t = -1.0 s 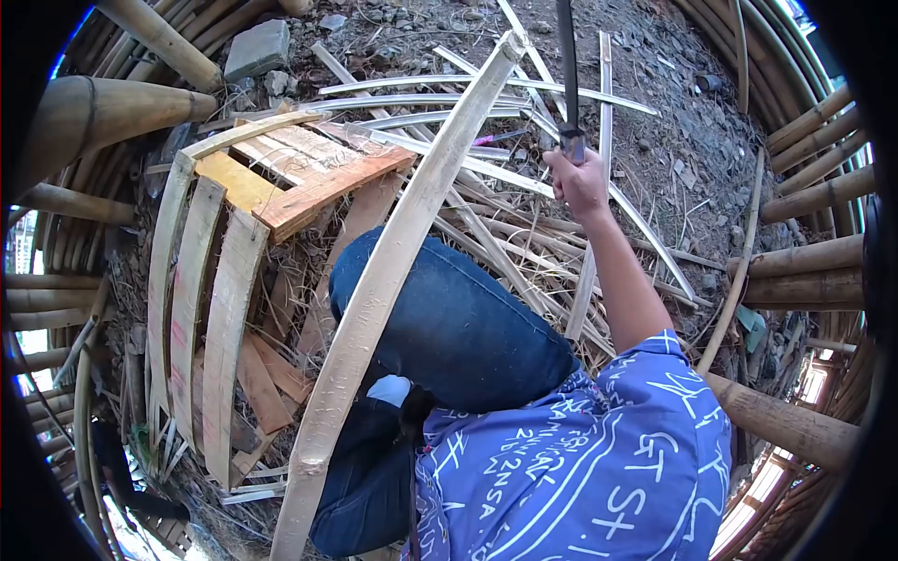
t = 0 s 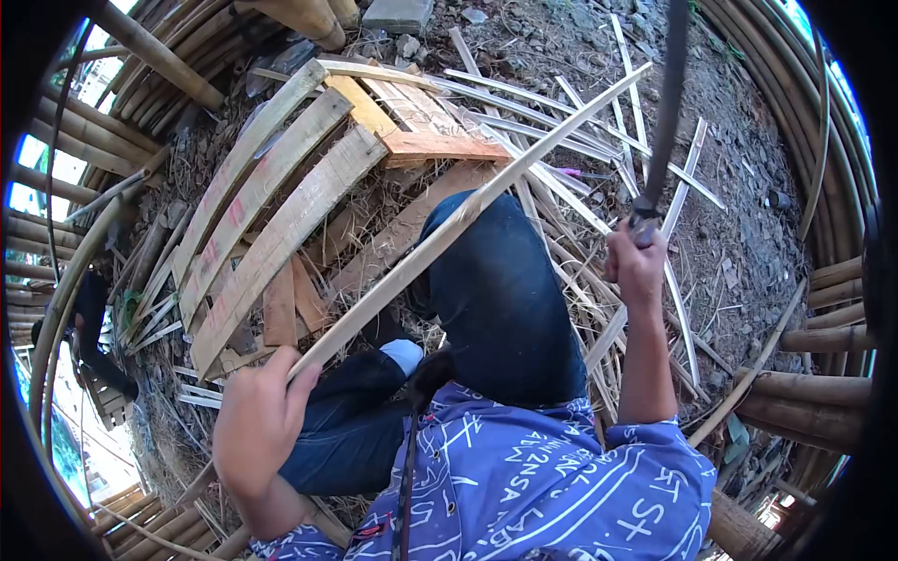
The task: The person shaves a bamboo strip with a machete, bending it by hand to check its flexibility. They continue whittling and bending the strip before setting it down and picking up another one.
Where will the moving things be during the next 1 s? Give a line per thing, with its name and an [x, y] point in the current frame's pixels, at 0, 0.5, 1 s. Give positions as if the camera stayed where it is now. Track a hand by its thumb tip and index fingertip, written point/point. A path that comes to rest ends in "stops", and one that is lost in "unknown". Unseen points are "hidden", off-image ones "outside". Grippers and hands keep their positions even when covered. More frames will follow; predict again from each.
long pale bamboo strip: [418, 261] [468, 267] [470, 302]
dark machete: [665, 129] [543, 120] [554, 142]
left hand: [314, 363]/[296, 375] [370, 355]/[354, 359] [385, 384]/[374, 380]
right hand: [612, 227]/[616, 238] [571, 262]/[579, 260] [572, 251]/[581, 251]

